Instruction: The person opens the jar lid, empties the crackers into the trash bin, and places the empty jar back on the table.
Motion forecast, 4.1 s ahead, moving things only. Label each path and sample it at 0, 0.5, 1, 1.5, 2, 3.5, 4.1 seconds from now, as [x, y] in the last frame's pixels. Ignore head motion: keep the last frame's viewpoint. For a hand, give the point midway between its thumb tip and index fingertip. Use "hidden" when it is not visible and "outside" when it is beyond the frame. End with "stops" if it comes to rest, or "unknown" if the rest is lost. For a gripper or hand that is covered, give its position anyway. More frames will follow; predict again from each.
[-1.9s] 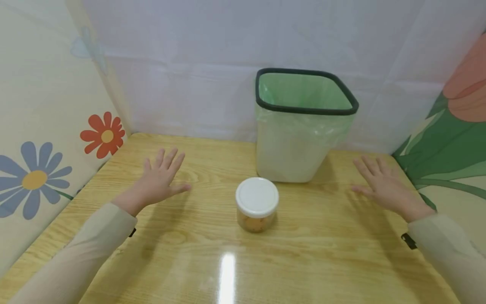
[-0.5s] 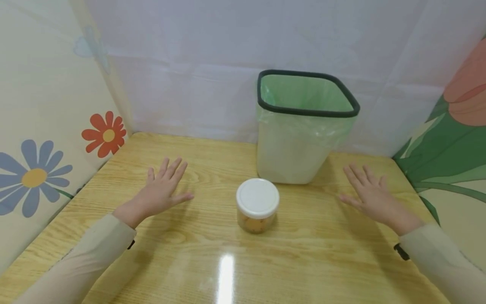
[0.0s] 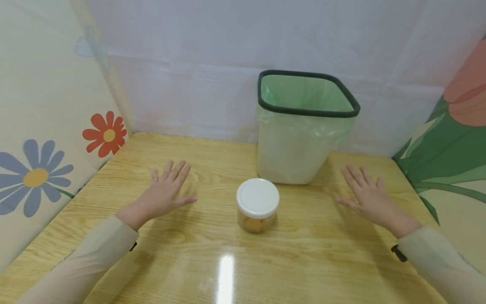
right hand: [331, 181] [327, 183] [321, 185] [316, 186] [312, 188] [300, 194] [294, 197]

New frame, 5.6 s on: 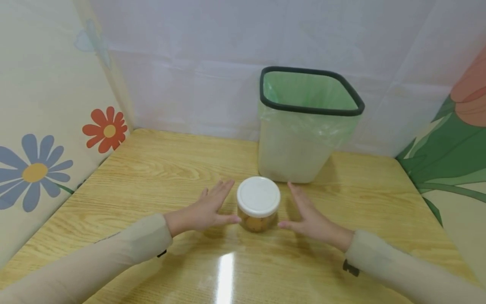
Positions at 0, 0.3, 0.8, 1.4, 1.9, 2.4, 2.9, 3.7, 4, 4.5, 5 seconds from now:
left hand: [228, 199] [230, 198] [237, 196] [242, 194] [243, 194] [245, 195] [245, 196] [245, 197] [241, 194] stops
right hand: [276, 203] [272, 203] [266, 204] [261, 200] [261, 197] [254, 199] stops

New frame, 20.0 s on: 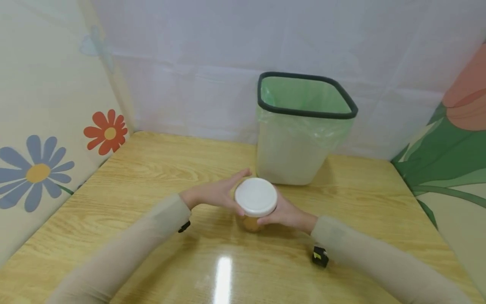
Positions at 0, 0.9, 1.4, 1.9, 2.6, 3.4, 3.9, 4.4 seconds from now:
left hand: [240, 191] [244, 194] stops

